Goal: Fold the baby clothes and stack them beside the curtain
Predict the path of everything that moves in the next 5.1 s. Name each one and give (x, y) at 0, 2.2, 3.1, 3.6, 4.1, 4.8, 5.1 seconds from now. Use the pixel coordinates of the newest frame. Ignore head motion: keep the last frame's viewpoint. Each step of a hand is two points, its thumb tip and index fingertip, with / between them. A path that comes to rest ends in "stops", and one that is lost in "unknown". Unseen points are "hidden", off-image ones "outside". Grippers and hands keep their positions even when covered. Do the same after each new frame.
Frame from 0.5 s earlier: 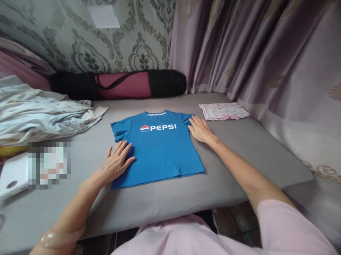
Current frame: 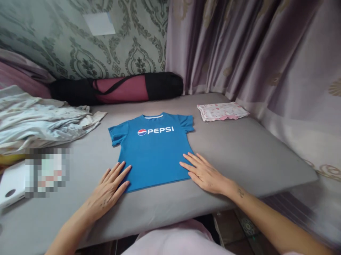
blue Pepsi T-shirt: (153, 151) (153, 151) (148, 151) stops
left hand: (126, 183)/(131, 167) (163, 116)/(159, 114) (184, 169)/(187, 158) (185, 171)/(187, 157) (186, 170)/(186, 157) (186, 174)/(187, 158) (185, 173)/(186, 158)
right hand: (191, 173)/(180, 163) (183, 175)/(171, 167) (175, 115)/(172, 115) (172, 115)/(171, 116) (172, 115)/(170, 114) (155, 123)/(159, 115) (157, 119)/(159, 115)

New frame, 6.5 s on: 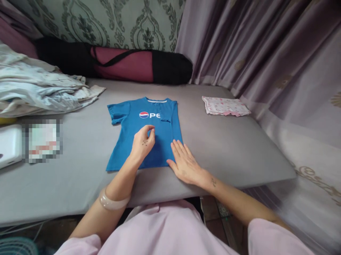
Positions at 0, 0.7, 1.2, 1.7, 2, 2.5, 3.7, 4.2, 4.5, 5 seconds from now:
blue Pepsi T-shirt: (148, 134) (148, 134) (148, 134) (148, 134) (144, 136) (144, 134) (157, 132) stops
left hand: (154, 130)/(156, 129) (125, 135)/(124, 133) (122, 139)/(119, 142) (124, 141)/(121, 148) (123, 141)/(121, 148) (127, 140)/(127, 145) (136, 140)/(140, 143) (147, 154)/(150, 139) (149, 155)/(152, 139) (152, 154)/(153, 139)
right hand: (167, 161)/(170, 143) (169, 135)/(167, 139) (163, 124)/(167, 116) (125, 109)/(121, 112) (108, 108)/(112, 109) (117, 103)/(115, 106) (159, 100)/(158, 98) (142, 97)/(140, 97) (142, 97)/(139, 98) (134, 106)/(137, 99)

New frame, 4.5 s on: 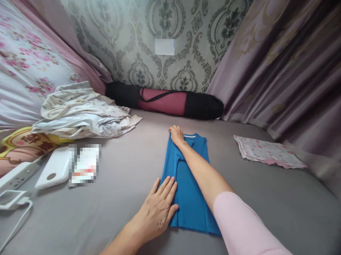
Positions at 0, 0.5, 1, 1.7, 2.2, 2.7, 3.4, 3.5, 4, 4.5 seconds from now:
blue Pepsi T-shirt: (188, 180) (188, 180) (188, 180) (188, 180) (191, 178) (192, 179) (192, 179) (192, 179) (190, 177) (191, 172)
left hand: (177, 207)/(181, 184) (180, 206)/(181, 185) (175, 196)/(177, 182) (178, 197)/(176, 199) (177, 214)/(175, 213) (179, 201)/(176, 197) (178, 229)/(181, 197) (173, 232)/(179, 207) (158, 223)/(174, 216) (160, 197)/(172, 191)
right hand: (172, 130)/(168, 130) (164, 138)/(167, 131) (173, 139)/(177, 132) (198, 176)/(194, 179) (210, 226)/(204, 220) (214, 213)/(205, 201) (210, 235)/(202, 207) (215, 241)/(204, 217) (221, 238)/(208, 225) (222, 209)/(215, 210)

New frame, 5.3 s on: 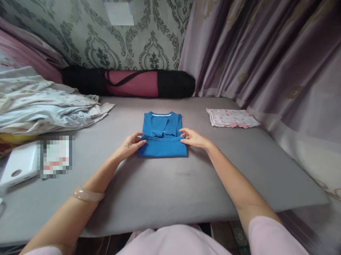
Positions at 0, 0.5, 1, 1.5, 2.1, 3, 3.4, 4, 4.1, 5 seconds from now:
left hand: (148, 141)/(147, 137) (157, 150)/(157, 138) (157, 154)/(155, 140) (151, 155)/(148, 143) (138, 151)/(142, 143) (154, 141)/(153, 131) (156, 144)/(152, 132) (155, 160)/(154, 149) (154, 159)/(154, 152) (139, 153)/(151, 145)
right hand: (180, 141)/(177, 133) (167, 153)/(162, 143) (170, 153)/(162, 145) (173, 152)/(165, 143) (149, 153)/(143, 144) (165, 136)/(169, 125) (172, 138)/(173, 128) (175, 151)/(172, 144) (174, 156)/(172, 146) (189, 150)/(175, 143)

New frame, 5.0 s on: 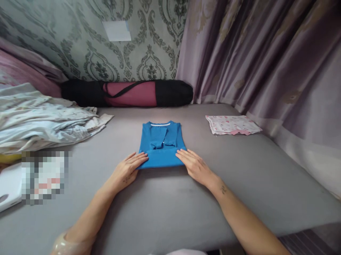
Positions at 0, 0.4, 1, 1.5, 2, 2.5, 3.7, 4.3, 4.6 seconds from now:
blue Pepsi T-shirt: (162, 146) (163, 160) (161, 166) (161, 164) (161, 164) (161, 164) (158, 165) stops
left hand: (137, 168)/(150, 159) (136, 182)/(142, 182) (142, 155)/(142, 157) (142, 152)/(141, 153) (145, 162)/(140, 153) (141, 158)/(139, 150) (156, 161)/(150, 150) (147, 158)/(148, 151) (137, 154)/(143, 149)
right hand: (190, 163)/(174, 155) (193, 177)/(182, 176) (183, 160)/(182, 148) (182, 158)/(177, 150) (183, 161)/(180, 152) (184, 157)/(182, 152) (172, 159)/(175, 145) (165, 159)/(167, 148) (155, 166)/(155, 153)

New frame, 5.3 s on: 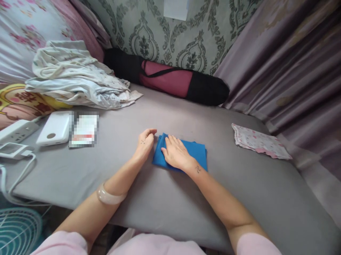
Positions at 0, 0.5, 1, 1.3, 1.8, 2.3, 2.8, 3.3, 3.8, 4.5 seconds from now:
blue Pepsi T-shirt: (180, 154) (180, 154) (180, 154) (180, 154) (183, 156) (188, 156) (195, 151) (187, 151) (184, 151) (184, 151)
left hand: (152, 136)/(157, 131) (158, 132)/(161, 131) (172, 148)/(167, 136) (168, 144)/(165, 135) (164, 139)/(160, 139) (170, 138)/(164, 133) (164, 140)/(164, 136) (160, 150)/(164, 157) (173, 156)/(176, 147) (170, 150)/(170, 140)
right hand: (161, 148)/(165, 137) (161, 146)/(165, 135) (187, 150)/(194, 141) (195, 149)/(199, 143) (203, 150)/(202, 150) (210, 156)/(206, 145) (225, 157)/(225, 148) (215, 169)/(203, 167) (188, 148)/(188, 136) (180, 143)/(179, 136)

